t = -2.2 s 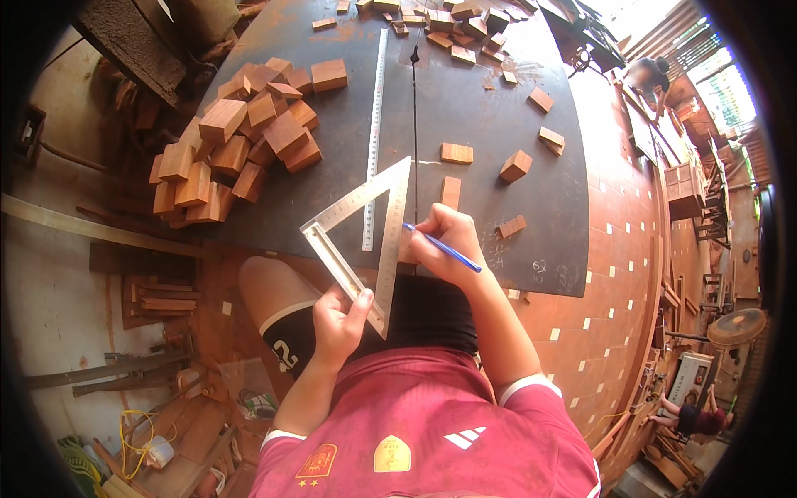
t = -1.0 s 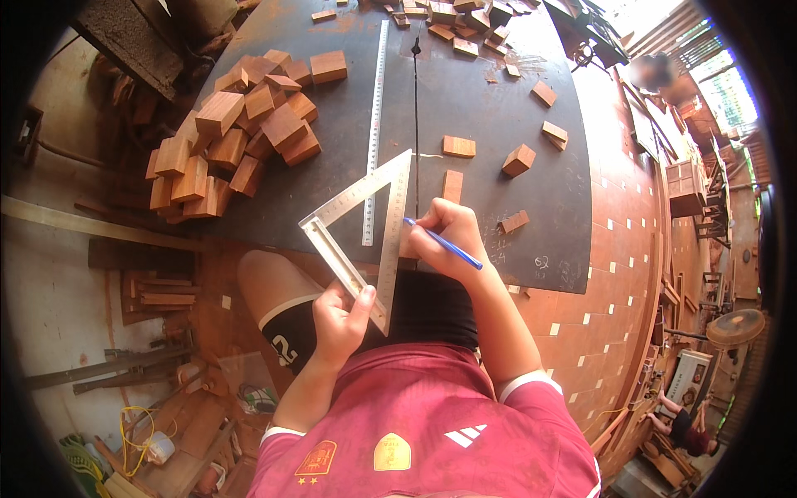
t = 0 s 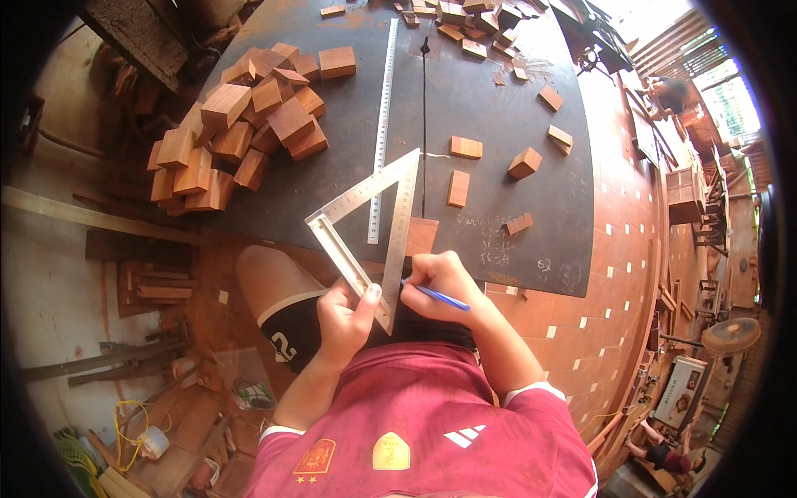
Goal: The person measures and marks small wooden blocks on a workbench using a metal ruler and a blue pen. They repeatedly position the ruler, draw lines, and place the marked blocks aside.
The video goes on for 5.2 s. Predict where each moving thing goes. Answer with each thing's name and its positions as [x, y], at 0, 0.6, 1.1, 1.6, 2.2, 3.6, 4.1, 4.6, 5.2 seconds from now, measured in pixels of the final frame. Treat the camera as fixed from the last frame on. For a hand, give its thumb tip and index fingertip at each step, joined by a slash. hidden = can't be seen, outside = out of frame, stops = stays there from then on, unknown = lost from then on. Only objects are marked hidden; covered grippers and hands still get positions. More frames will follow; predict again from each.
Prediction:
metal triangle square: [398, 242] [380, 230] [412, 241] [411, 240] [412, 242] [356, 211] stops
blue pen: [436, 295] [484, 268] [470, 248] [465, 244] [458, 298] [492, 286] stops
square wooden block: [417, 237] [417, 237] [417, 237] [417, 237] [417, 237] [406, 208] [312, 194] [253, 174] [257, 143]
left hand: [374, 286]/[376, 285] [350, 282]/[354, 289] [387, 286]/[386, 286] [386, 287]/[387, 284] [384, 287]/[385, 283] [377, 240]/[370, 205] [280, 224]/[337, 204] [269, 201]/[253, 184] [274, 140]/[225, 115]
right hand: [408, 286]/[420, 286] [452, 248]/[462, 253] [440, 230]/[450, 237] [435, 226]/[445, 232] [429, 288]/[442, 290] [489, 256]/[497, 262] [498, 259]/[504, 267] [499, 259]/[505, 267] [492, 257]/[499, 266]

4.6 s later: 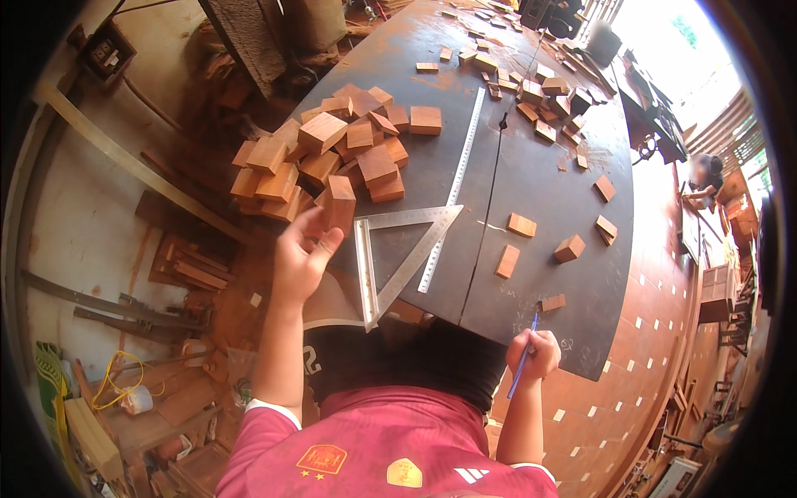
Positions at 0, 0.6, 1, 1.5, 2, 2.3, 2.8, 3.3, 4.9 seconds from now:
square wooden block: [339, 204] [337, 178] [342, 171] stops
left hand: [343, 231]/[330, 211] [358, 177]/[319, 142] [369, 168]/[342, 141] [355, 159]/[341, 139] [350, 159]/[340, 143] [349, 160]/[339, 144] [350, 160]/[340, 145] stops

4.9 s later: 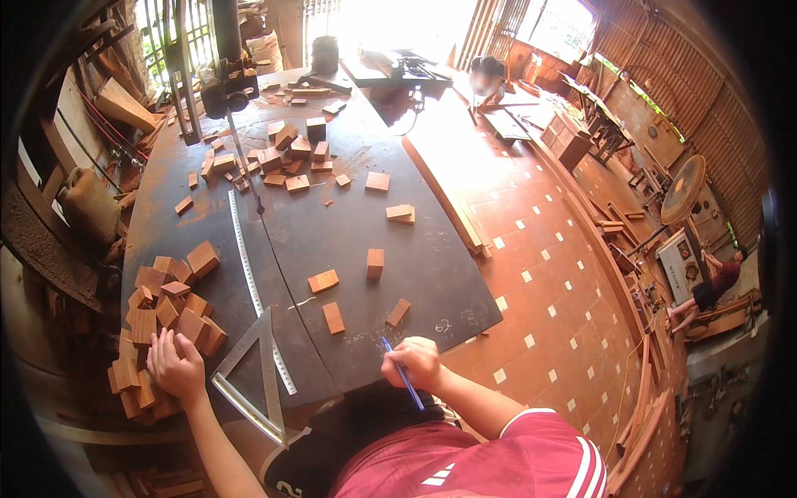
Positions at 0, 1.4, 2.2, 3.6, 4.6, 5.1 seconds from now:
blue pen: [402, 373] [295, 150] [392, 205] [348, 368] [352, 373] [348, 376]
flat wooden block: hidden [289, 139] [343, 215] [323, 365] stops
left hand: [176, 336]/[168, 331] [179, 344]/[174, 337] [180, 337]/[175, 330] [270, 418]/[278, 421] [301, 381]/[290, 387] [295, 373]/[291, 381]
right hand: [387, 353]/[395, 357] [296, 153]/[308, 147] [364, 225]/[367, 191] [329, 386]/[333, 348] [341, 382]/[327, 360] [340, 383]/[327, 366]

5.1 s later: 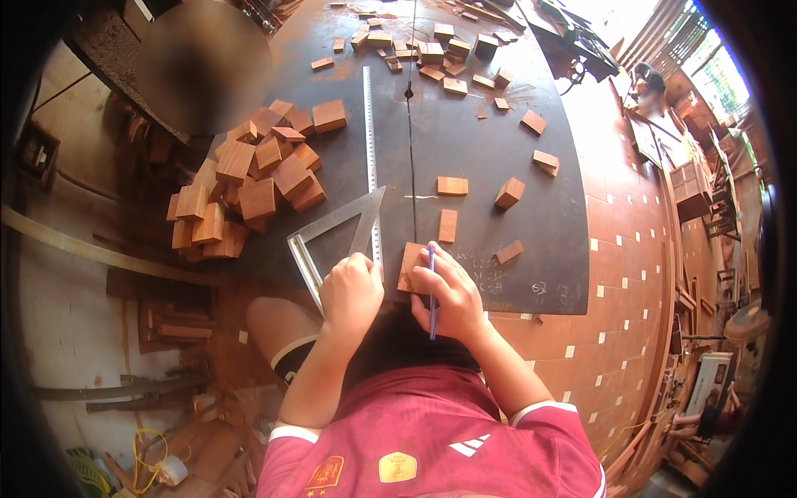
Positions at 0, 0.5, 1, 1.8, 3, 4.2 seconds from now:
long metal ruler: [372, 168] [377, 171] [361, 189] [390, 183] stops
flat wooden block: [417, 268] [415, 267] [414, 267] [406, 279] stops
left hand: [377, 264]/[368, 270] [368, 264]/[369, 272] [357, 287]/[356, 293] [380, 300]/[377, 287] [383, 293]/[382, 283] [383, 290]/[382, 279]
right hand: [419, 294]/[419, 271] [417, 294]/[417, 271] [418, 292]/[418, 271] [418, 306]/[415, 277] [420, 300]/[421, 267] [405, 294]/[421, 292]

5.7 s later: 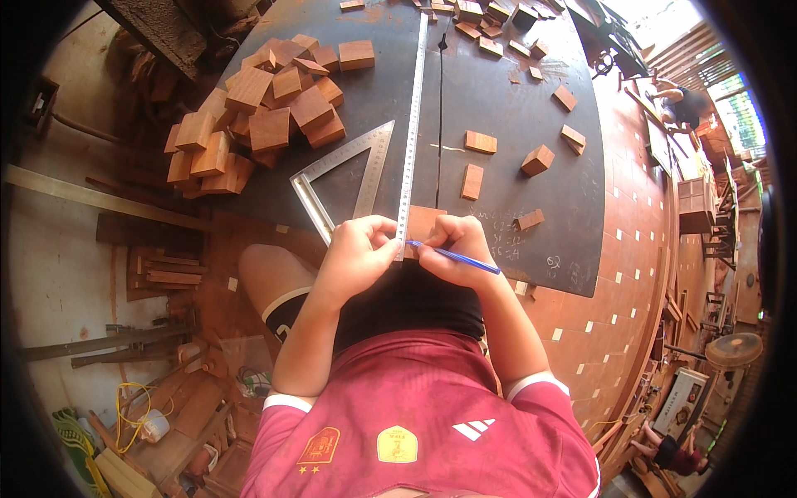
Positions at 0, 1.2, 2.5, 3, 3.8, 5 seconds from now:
blue pen: [455, 256] [454, 256] [455, 248] [455, 247] [456, 237] [450, 243]
long metal ruler: [412, 132] [412, 133] [414, 132] [413, 131] [414, 131] [409, 97]
left hand: [397, 240]/[397, 230] [397, 242]/[396, 232] [399, 241]/[400, 232] [399, 241]/[400, 232] [398, 242]/[399, 231] [295, 237]/[275, 227]
right hand: [418, 250]/[435, 250] [419, 250]/[437, 252] [416, 238]/[432, 239] [416, 236]/[432, 239] [418, 224]/[431, 228] [417, 249]/[430, 205]

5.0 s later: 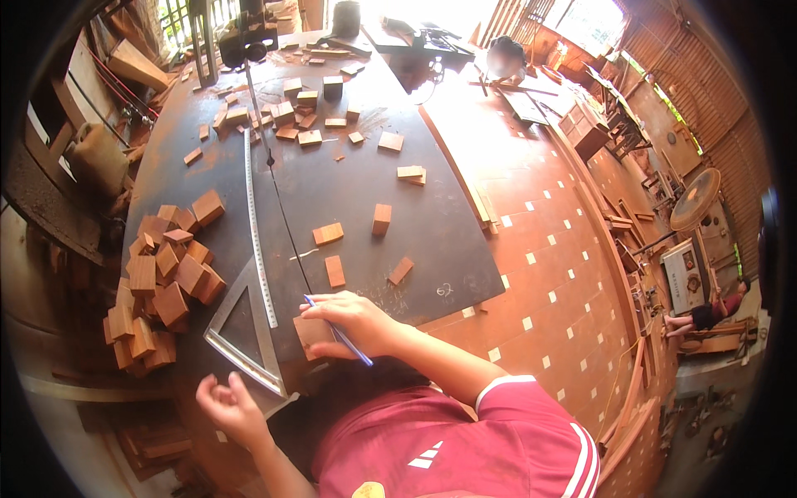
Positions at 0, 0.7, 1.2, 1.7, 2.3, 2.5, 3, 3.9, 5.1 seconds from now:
metal triangle square: [263, 329] [263, 329] [273, 354] [263, 361] [288, 346] [286, 343] [289, 343] [290, 345] [294, 348]
blue pen: [339, 331] [344, 338] [338, 326] [335, 330] [347, 331] [347, 329] [354, 325] [346, 325] [343, 329]
left hand: [231, 378]/[213, 376] [243, 368]/[249, 372] [250, 380]/[257, 380] [244, 398]/[256, 403] [279, 367]/[292, 377] [283, 366]/[294, 374] [282, 367]/[294, 371] [286, 373]/[301, 380] [291, 380]/[305, 384]
right hand: [316, 348]/[306, 310] [334, 364]/[317, 315] [325, 346]/[314, 303] [319, 348]/[312, 307] [327, 347]/[323, 310] [327, 346]/[324, 309] [323, 319]/[319, 309] [316, 325]/[326, 319] [313, 329]/[327, 324]

